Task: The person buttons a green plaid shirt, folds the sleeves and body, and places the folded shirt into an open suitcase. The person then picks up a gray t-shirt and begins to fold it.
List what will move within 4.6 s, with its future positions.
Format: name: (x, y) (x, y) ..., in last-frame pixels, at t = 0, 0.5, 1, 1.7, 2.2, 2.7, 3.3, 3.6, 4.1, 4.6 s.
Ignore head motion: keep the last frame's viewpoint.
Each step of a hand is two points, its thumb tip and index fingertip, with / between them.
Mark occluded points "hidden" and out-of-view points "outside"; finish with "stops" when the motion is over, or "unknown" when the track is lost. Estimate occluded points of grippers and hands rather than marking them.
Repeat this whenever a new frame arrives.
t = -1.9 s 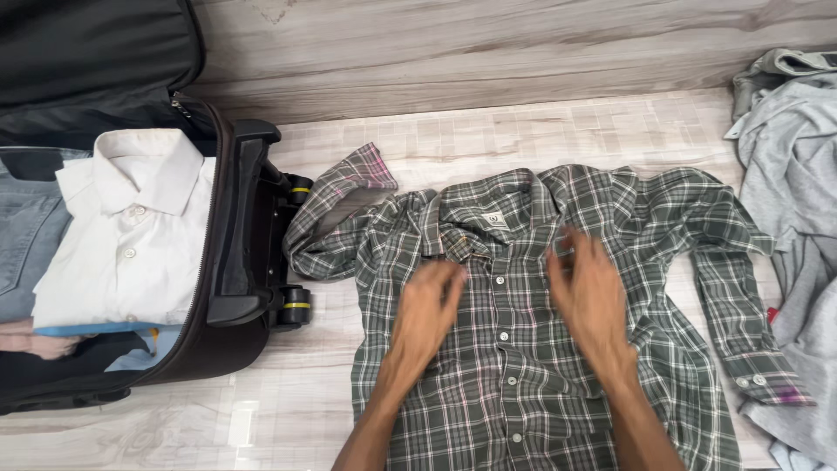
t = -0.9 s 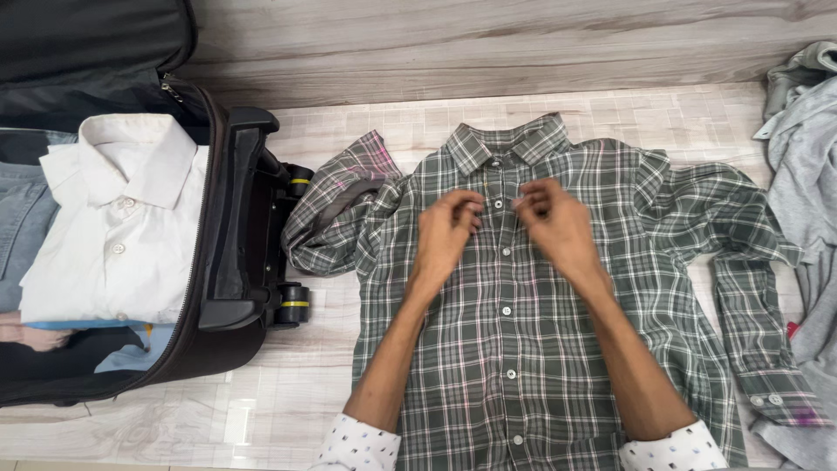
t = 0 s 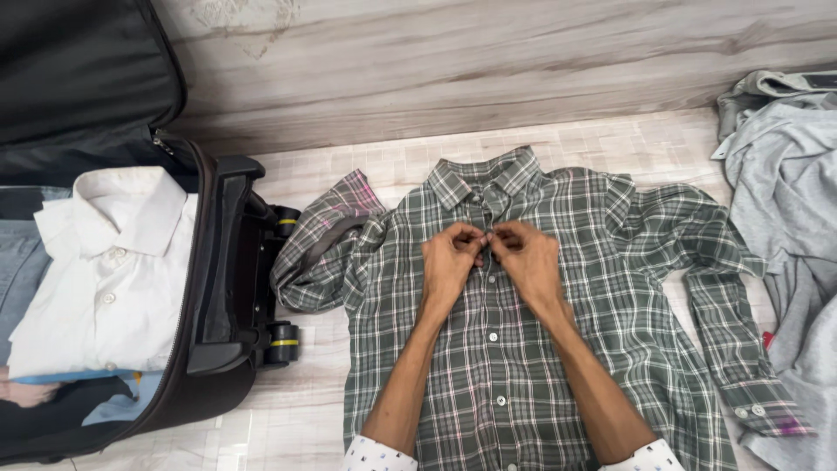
green plaid shirt: (497, 336) (500, 329) (498, 332) (498, 328) (498, 329) (498, 331) (499, 330) (502, 334) (514, 380) (507, 373)
left hand: (483, 238)/(481, 233) (481, 230)/(480, 227) (481, 229)/(479, 225) (486, 230)/(483, 228) (481, 233)/(477, 232) (481, 234)/(479, 234) (477, 235)/(470, 232) (474, 247)/(465, 219) (494, 248)/(489, 227) (493, 267)/(500, 252)
right hand: (495, 237)/(498, 226) (492, 236)/(496, 228) (498, 237)/(495, 228) (493, 238)/(493, 233) (492, 239)/(492, 232) (492, 240)/(493, 233) (499, 232)/(497, 226) (496, 244)/(498, 224) (510, 269)/(512, 243) (515, 258)/(510, 251)

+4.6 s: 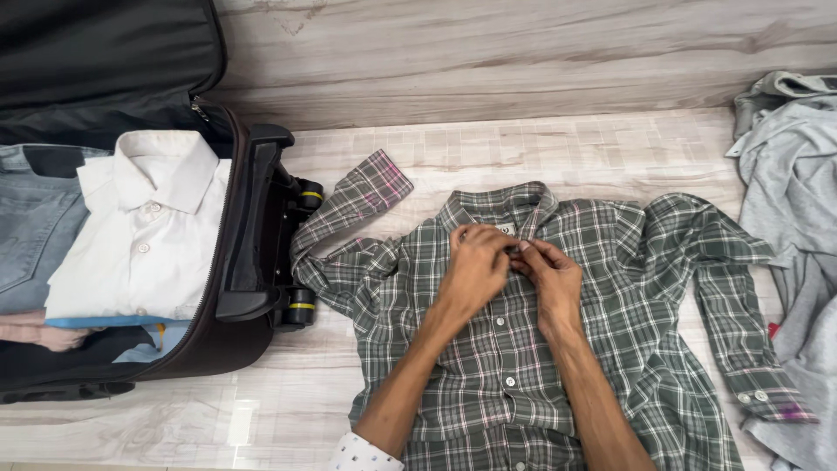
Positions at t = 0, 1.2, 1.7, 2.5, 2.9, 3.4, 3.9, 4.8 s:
green plaid shirt: (510, 360) (509, 362) (511, 364) (508, 360) (558, 333) (538, 329) (536, 324) (535, 320)
left hand: (501, 254)/(509, 240) (492, 238)/(487, 239) (494, 243)/(489, 235) (471, 261)/(494, 230) (409, 239)/(410, 215) (429, 224)/(432, 211) (398, 219)/(406, 189) (293, 142)/(296, 106)
right hand: (525, 247)/(519, 240) (513, 254)/(506, 247) (511, 256)/(505, 253) (514, 249)/(508, 238) (577, 234)/(594, 206) (514, 255)/(519, 213) (554, 228)/(544, 224) (502, 265)/(487, 244)

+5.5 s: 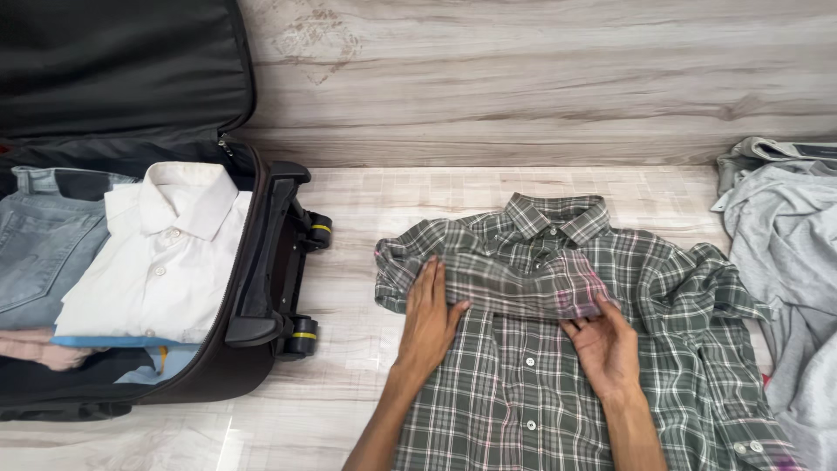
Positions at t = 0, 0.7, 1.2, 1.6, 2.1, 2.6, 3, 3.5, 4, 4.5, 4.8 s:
green plaid shirt: (534, 361) (507, 352) stops
left hand: (465, 297)/(440, 263) (434, 288)/(428, 262) (489, 318)/(467, 282) (442, 322)/(447, 293) (444, 333)/(461, 311) (459, 360)/(444, 342) (440, 347)/(448, 343) (444, 338)/(450, 349) (437, 333)/(446, 342) (467, 347)/(467, 340) (463, 343)/(463, 346)
right hand: (602, 297)/(582, 286) (557, 311)/(553, 300) (515, 322)/(503, 292) (483, 352)/(481, 324) (477, 335)/(479, 315) (474, 338)/(472, 324) (459, 366)/(458, 340) (453, 379)/(457, 341) (475, 355)/(477, 341) (489, 345)/(492, 334) (476, 351)/(482, 339)

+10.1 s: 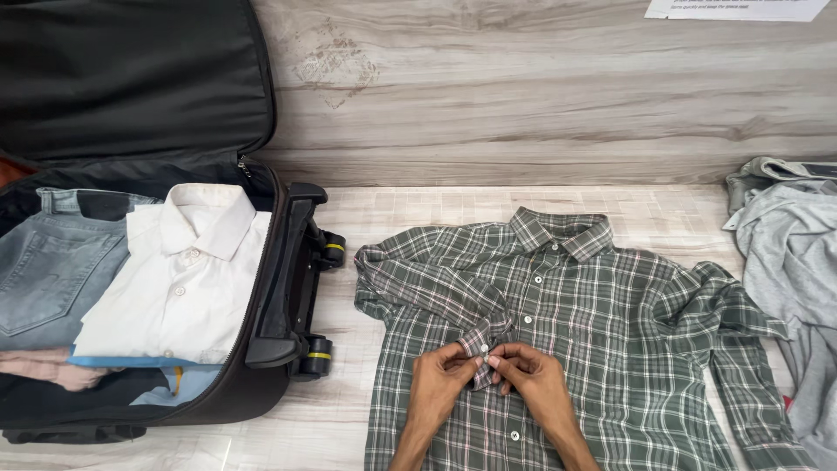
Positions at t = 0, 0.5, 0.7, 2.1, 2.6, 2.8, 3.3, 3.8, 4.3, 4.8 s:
left hand: (477, 360)/(475, 359) (478, 359)/(476, 357) (477, 359)/(477, 357) (338, 308)/(306, 287) (483, 349)/(459, 312) (479, 343)/(458, 309) (480, 341)/(459, 308) (470, 316)/(463, 293) (467, 296)/(469, 297) (463, 321)/(477, 301)
right hand: (494, 360)/(492, 356) (493, 360)/(490, 355) (492, 361)/(490, 355) (759, 390)/(797, 378) (758, 414)/(788, 394) (756, 420)/(775, 398) (731, 422)/(751, 397) (696, 311)/(707, 273) (499, 307)/(496, 286) (497, 314)/(498, 293)

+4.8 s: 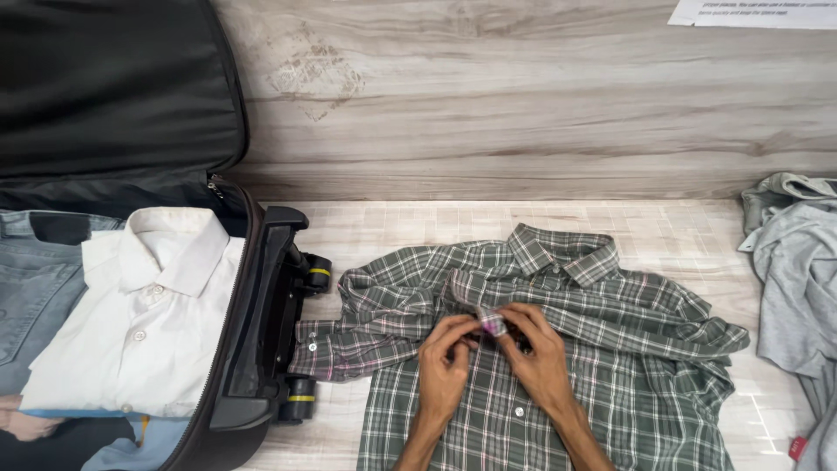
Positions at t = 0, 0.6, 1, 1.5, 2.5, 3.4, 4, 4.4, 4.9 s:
left hand: (461, 343)/(476, 321) (477, 326)/(471, 323) (451, 320)/(444, 315) (478, 359)/(494, 335) (476, 340)/(473, 333) (476, 336)/(474, 337) (476, 340)/(475, 333) (478, 342)/(474, 336) (478, 341)/(480, 330)
right hand: (497, 335)/(498, 312) (569, 302)/(567, 290) (495, 342)/(491, 324) (507, 333)/(509, 319) (493, 344)/(491, 330) (490, 340)/(491, 327) (489, 345)/(487, 329) stops

